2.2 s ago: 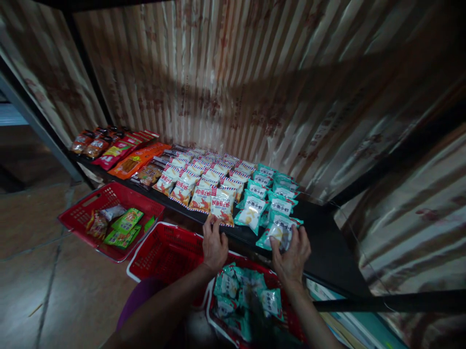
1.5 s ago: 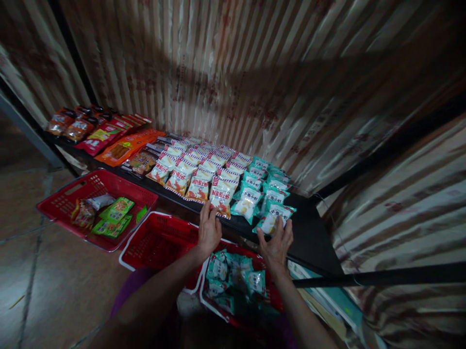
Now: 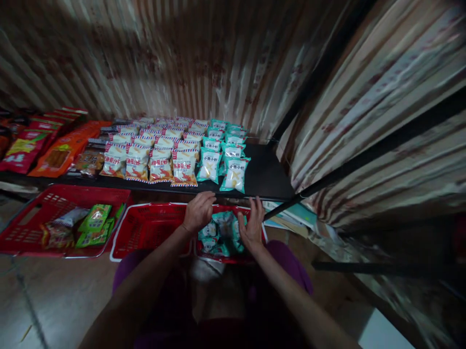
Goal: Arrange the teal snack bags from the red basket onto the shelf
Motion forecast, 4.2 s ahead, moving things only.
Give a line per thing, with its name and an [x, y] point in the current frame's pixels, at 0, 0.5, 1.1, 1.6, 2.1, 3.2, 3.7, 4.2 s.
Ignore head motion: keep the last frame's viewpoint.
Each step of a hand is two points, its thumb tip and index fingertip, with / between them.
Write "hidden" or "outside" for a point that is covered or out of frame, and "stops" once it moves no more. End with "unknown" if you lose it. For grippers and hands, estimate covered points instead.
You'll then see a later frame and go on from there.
left hand: [209, 204]/[216, 200] [239, 271]/[236, 262] [244, 270]/[238, 263] [242, 264]/[246, 257] [260, 257]/[261, 251] [245, 227]/[240, 222] [238, 219]/[234, 215] [236, 219]/[235, 217]
right hand: [241, 215]/[249, 200] [246, 268]/[242, 268] [246, 278]/[241, 274] [247, 261]/[241, 255] [262, 252]/[255, 251] [259, 224]/[255, 227] [247, 222]/[239, 223] [253, 234]/[250, 236]

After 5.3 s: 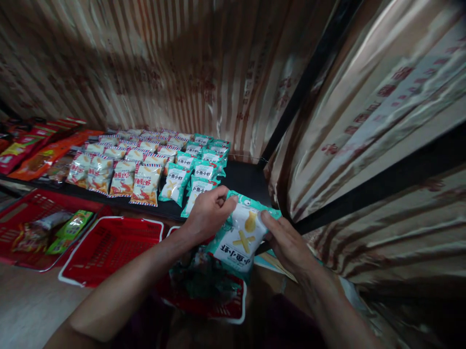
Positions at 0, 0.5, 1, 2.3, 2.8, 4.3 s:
teal snack bag: [242, 234] [245, 213] [253, 187] [242, 201] [240, 202] [235, 194]
left hand: [236, 197]/[224, 209] [213, 176]/[219, 178] [241, 199]/[237, 190] [238, 197]/[240, 194] [233, 192]/[233, 195] [230, 194]/[224, 187]
right hand: [259, 214]/[245, 218] [268, 198]/[257, 198] [273, 198]/[265, 192] [251, 193]/[246, 187] [249, 192]/[245, 187] [245, 193]/[243, 189]

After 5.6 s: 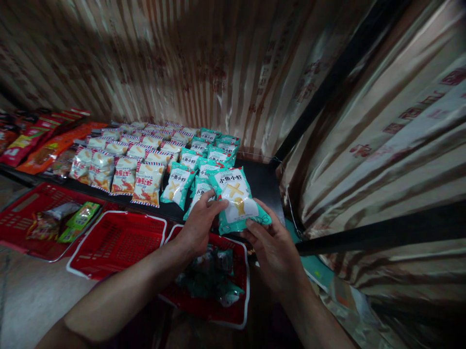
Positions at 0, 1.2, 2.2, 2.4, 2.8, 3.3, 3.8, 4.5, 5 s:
teal snack bag: [236, 199] [217, 215] [228, 209] [228, 209] [227, 208] [230, 199] [226, 197] [225, 198] [226, 201]
left hand: [229, 199]/[221, 190] [202, 176]/[202, 183] [207, 180]/[207, 179] [206, 181]/[206, 180] [206, 182]/[203, 181] [203, 177]/[205, 172] [200, 171]/[199, 176] [200, 172]/[196, 178] [199, 177]/[196, 180]
right hand: [247, 218]/[254, 202] [238, 227]/[242, 216] [259, 215]/[265, 205] [257, 213]/[265, 202] [256, 215]/[259, 215] [259, 233]/[251, 232] [237, 236]/[225, 236] [236, 220]/[235, 224] [237, 224]/[234, 218]

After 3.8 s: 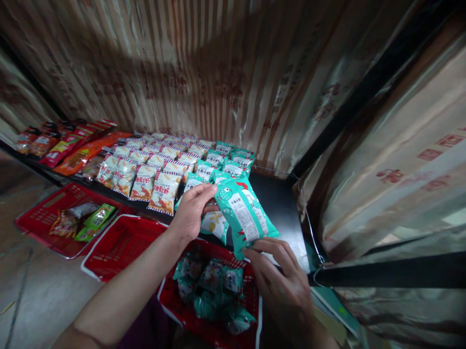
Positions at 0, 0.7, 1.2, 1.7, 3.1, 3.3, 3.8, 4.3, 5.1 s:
teal snack bag: [244, 213] [242, 214] [242, 217] [235, 228] [230, 232] stops
left hand: [219, 186]/[217, 190] [219, 187]/[213, 191] [217, 191]/[214, 194] [224, 190]/[220, 193] [218, 194]/[212, 196] [219, 193]/[213, 195] [217, 192]/[212, 194] [216, 193]/[214, 195] [218, 198]/[216, 200]
right hand: [254, 255]/[242, 254] [253, 238]/[251, 242] [254, 242]/[251, 235] [247, 249]/[244, 249] [258, 241]/[258, 252] [259, 240]/[258, 249] [260, 239]/[257, 244] [261, 243]/[266, 224] [248, 260]/[237, 241]

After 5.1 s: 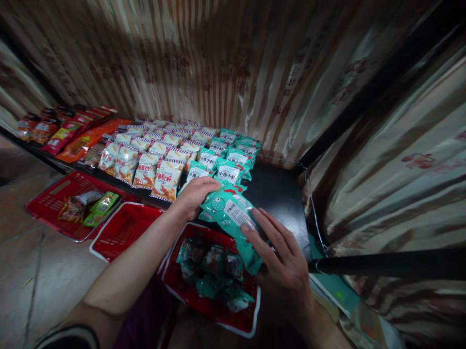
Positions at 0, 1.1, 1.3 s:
teal snack bag: [237, 219] [244, 211] [247, 214]
left hand: [222, 186]/[220, 188] [236, 185]/[221, 191] [238, 185]/[228, 190]
right hand: [253, 247]/[243, 229] [259, 229]/[257, 218] [258, 231]/[255, 220]

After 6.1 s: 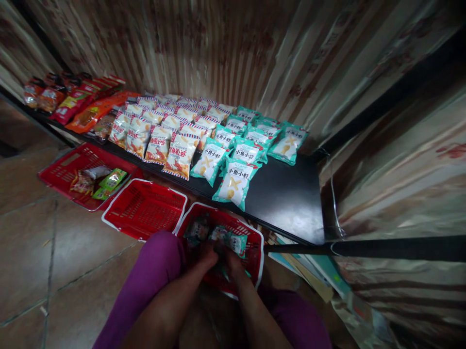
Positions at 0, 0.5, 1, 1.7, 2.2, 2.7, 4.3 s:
teal snack bag: [232, 243] [236, 269] outside hidden hidden hidden hidden

